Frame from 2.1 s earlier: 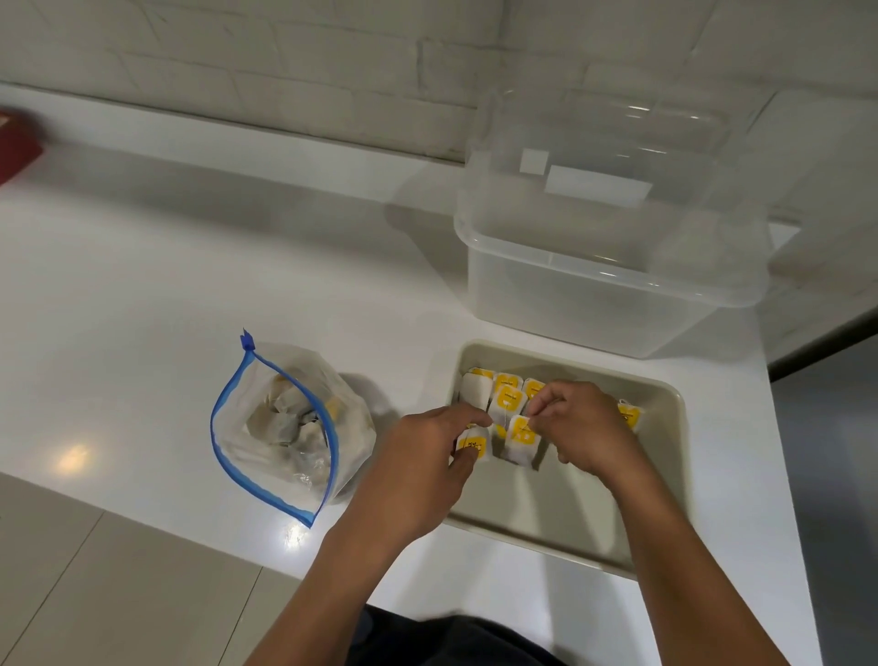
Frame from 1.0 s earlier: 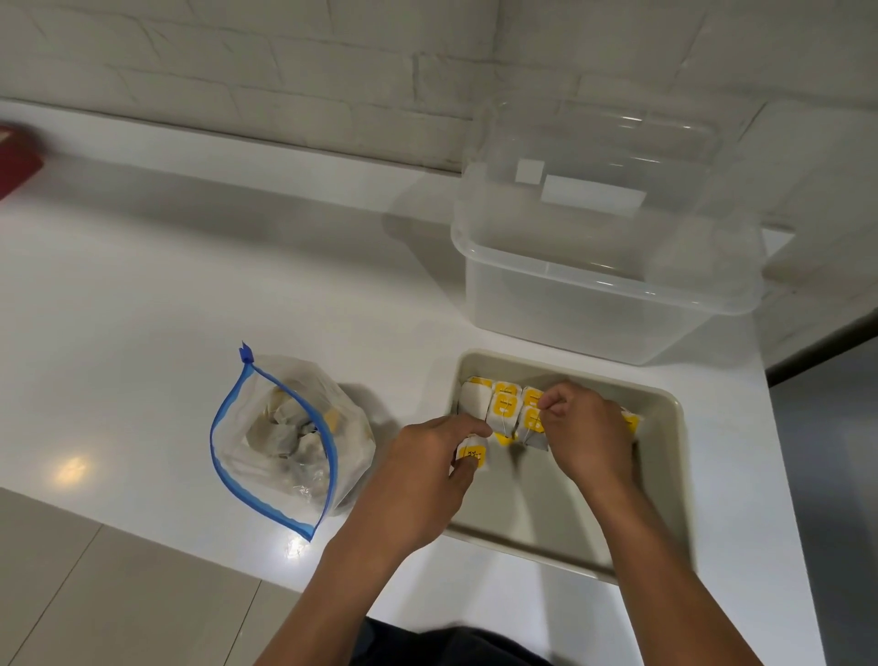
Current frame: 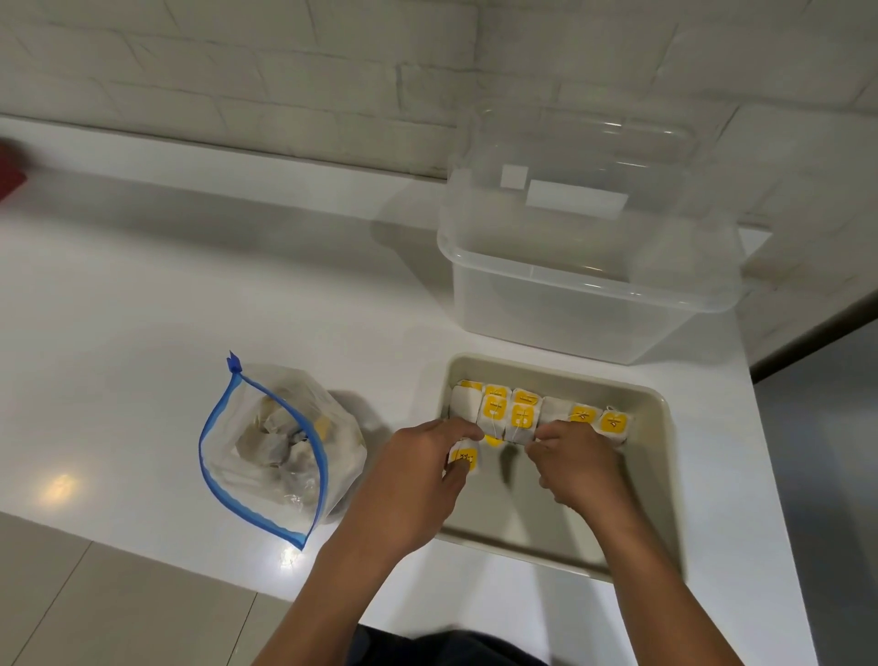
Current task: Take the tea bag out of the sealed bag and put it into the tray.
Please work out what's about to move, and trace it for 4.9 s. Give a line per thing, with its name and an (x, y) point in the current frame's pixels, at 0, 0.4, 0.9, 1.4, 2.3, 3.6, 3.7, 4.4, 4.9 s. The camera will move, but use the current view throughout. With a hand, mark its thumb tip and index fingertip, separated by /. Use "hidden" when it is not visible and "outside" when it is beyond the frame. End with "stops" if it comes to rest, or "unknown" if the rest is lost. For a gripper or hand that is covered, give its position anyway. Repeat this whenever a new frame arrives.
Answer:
clear zip bag with blue seal: (281, 448) (281, 448) (281, 448) (281, 448) (281, 448) (255, 451) (263, 444) (279, 460) (255, 463)
tea bag with yellow tag: (464, 456) (482, 449) (543, 444) (554, 426) stops
tea bag with yellow tag: hidden hidden hidden hidden hidden hidden hidden (307, 428) (290, 426)
left hand: (467, 454)/(486, 429) (483, 446)/(496, 405) (523, 436)/(540, 388) (488, 445)/(500, 420) (490, 447)/(502, 426) (248, 463)/(251, 424) (240, 458)/(231, 412) (222, 460)/(256, 407) (229, 449)/(251, 397)
right hand: (531, 448)/(526, 455) (544, 439)/(535, 450) (563, 457)/(562, 467) (583, 432)/(573, 442) (572, 440)/(568, 449) (268, 464)/(246, 447) (280, 466)/(268, 459) (302, 427)/(311, 441) (291, 424)/(279, 444)

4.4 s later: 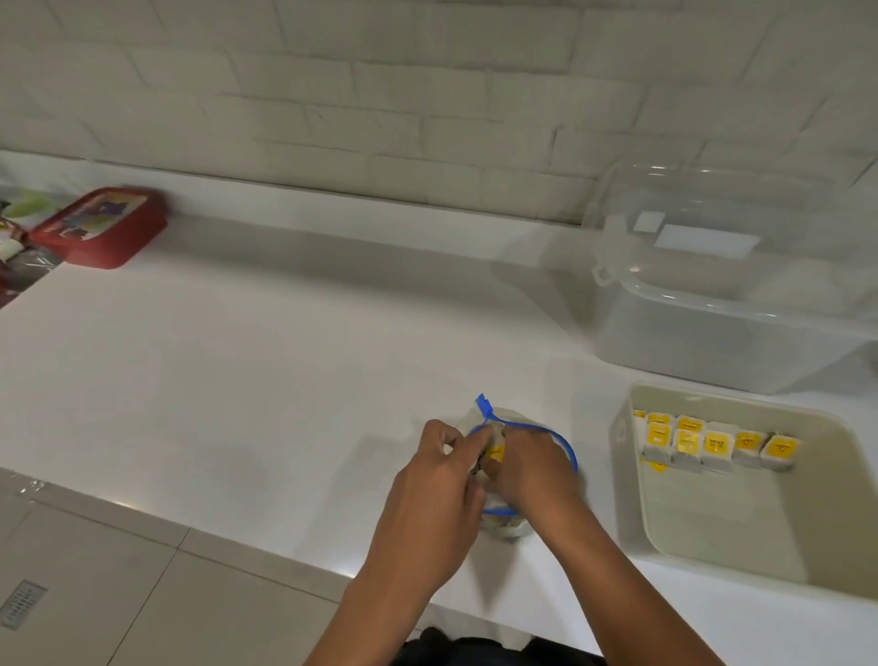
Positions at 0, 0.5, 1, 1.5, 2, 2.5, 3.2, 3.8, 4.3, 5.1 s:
tea bag with yellow tag: (495, 452) (499, 448) (499, 443) (499, 451) (489, 448) (490, 448) (483, 464) (469, 455) (467, 455) (465, 429)
left hand: (465, 477)/(497, 426) (468, 466)/(486, 417) (479, 467)/(486, 415) (485, 457)/(491, 445) (467, 444)/(469, 444) (471, 440)/(478, 439) (473, 457)/(486, 459) (459, 444)/(471, 453) (456, 445)/(465, 461) (454, 417)/(460, 423)
right hand: (491, 450)/(498, 464) (494, 446)/(496, 464) (501, 449)/(499, 456) (492, 461)/(493, 467) (511, 453)/(502, 457) (512, 448)/(496, 452) (484, 457)/(496, 458) (501, 455)/(491, 459) (502, 450)/(505, 456) (543, 433)/(533, 454)

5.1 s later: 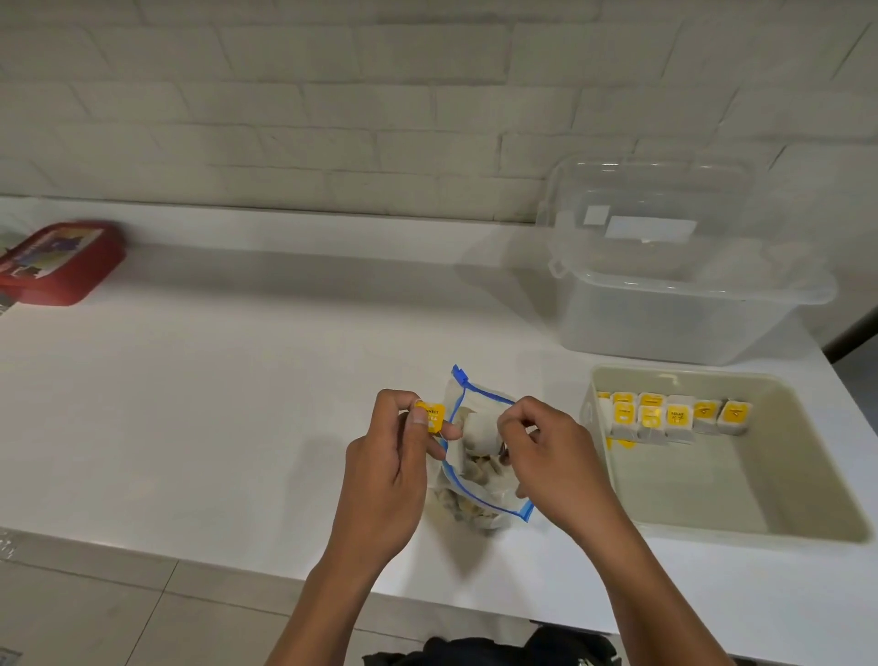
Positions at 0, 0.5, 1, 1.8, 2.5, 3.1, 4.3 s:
tea bag with yellow tag: (432, 420) (446, 424) (470, 415) (632, 386) (739, 396) (748, 405) (731, 425)
tea bag with yellow tag: (481, 433) (512, 435) (530, 486) (702, 493) (765, 491) hidden (821, 476)
left hand: (420, 409)/(428, 415) (432, 400)/(440, 413) (472, 403)/(476, 413) (617, 366)/(630, 355) (739, 399)/(746, 394) (728, 396)/(743, 413) (717, 411)/(708, 428)
right hand: (510, 419)/(502, 439) (523, 411)/(518, 426) (496, 430)/(473, 416) (638, 405)/(645, 418) (728, 412)/(720, 416) (742, 418)/(743, 426) (812, 409)/(799, 396)

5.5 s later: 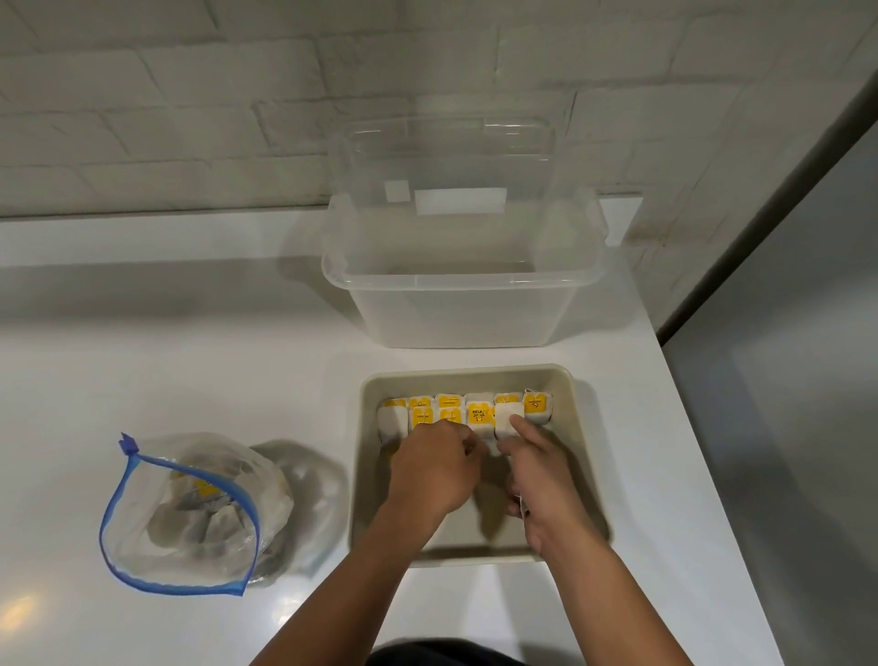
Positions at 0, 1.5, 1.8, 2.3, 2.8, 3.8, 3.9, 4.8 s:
tea bag with yellow tag: (523, 505) (524, 451) (536, 430) (542, 424) stops
left hand: (480, 437)/(482, 441) (510, 429)/(514, 430) (532, 405)/(533, 400) (537, 402)/(522, 404) (532, 412)/(521, 399) (315, 449)/(322, 453) (263, 465)/(272, 472) (124, 548)/(124, 475)
right hand: (508, 442)/(510, 408) (566, 414)/(546, 396) (582, 425)/(574, 436) (584, 420)/(570, 437) (586, 419)/(567, 436) (370, 423)/(340, 442) (326, 438)/(293, 458) (206, 504)/(189, 507)

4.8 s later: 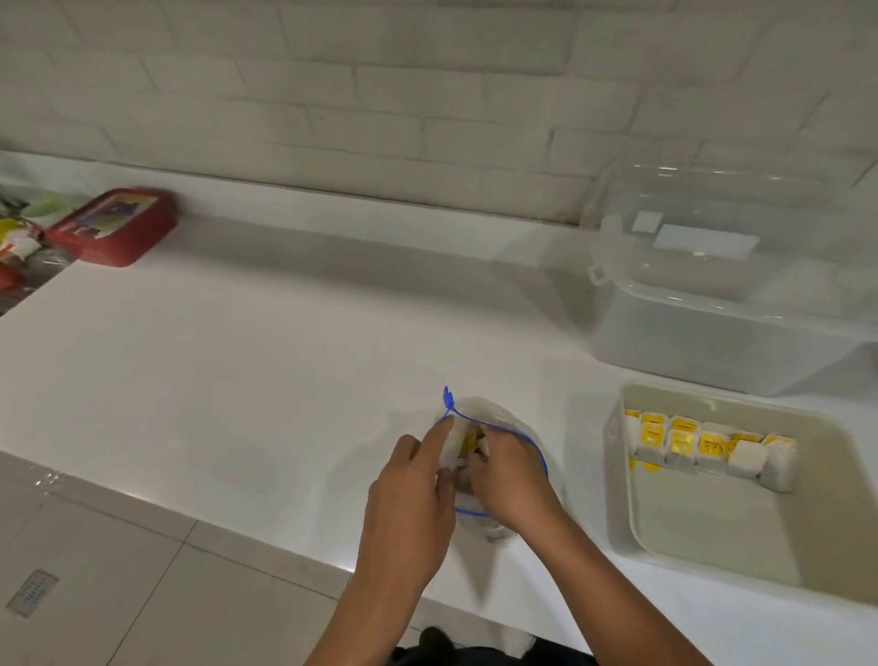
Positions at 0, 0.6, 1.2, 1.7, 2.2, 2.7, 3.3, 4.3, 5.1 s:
tea bag with yellow tag: hidden hidden hidden hidden (460, 457) (453, 476) (451, 465) (603, 430) (679, 442)
tea bag with yellow tag: hidden hidden hidden hidden hidden hidden hidden (654, 453) (712, 454)
left hand: (440, 470)/(452, 408) (433, 477)/(447, 413) (433, 464)/(444, 407) (427, 459)/(433, 402) (427, 463)/(442, 423) (444, 478)/(439, 476) (443, 474)/(445, 475) (595, 429)/(588, 452) (663, 436)/(671, 416)
right hand: (480, 455)/(463, 454) (453, 448)/(450, 461) (465, 442)/(465, 455) (463, 448)/(452, 453) (469, 450)/(450, 428) (505, 471)/(484, 446) (488, 447)/(484, 452) (662, 432)/(697, 454) (715, 449)/(713, 445)

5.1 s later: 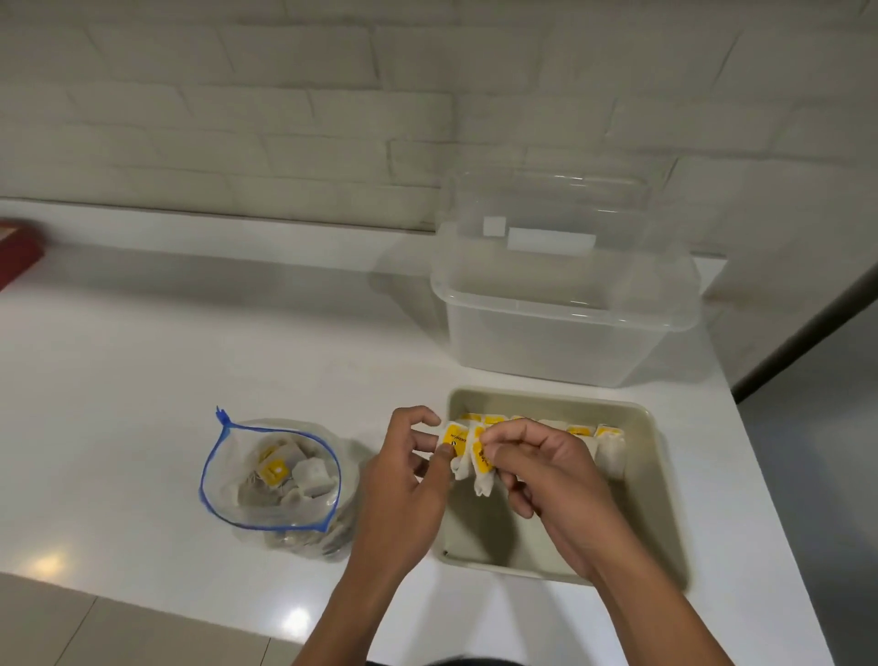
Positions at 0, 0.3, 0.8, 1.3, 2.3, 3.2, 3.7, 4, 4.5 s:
tea bag with yellow tag: (456, 448) (373, 439) (230, 464) (227, 445) (418, 476) (423, 485) (424, 482) (426, 476) (435, 468)
tea bag with yellow tag: (483, 457) (386, 445) (233, 462) (273, 455) (467, 474) (456, 462) (455, 452) (456, 447) (460, 445)
left hand: (446, 443)/(445, 424) (372, 459)/(397, 447) (249, 473)/(251, 472) (241, 455)/(247, 445) (416, 467)/(418, 469) (418, 476)/(421, 478) (421, 471)/(421, 475) (423, 468)/(425, 470) (431, 463)/(429, 463)
right hand: (489, 452)/(481, 448) (400, 441)/(407, 416) (275, 442)/(269, 436) (319, 438)/(317, 439) (479, 469)/(482, 471) (482, 444)/(473, 453) (479, 430)/(472, 439) (478, 423)/(474, 432) (491, 420)/(490, 428)

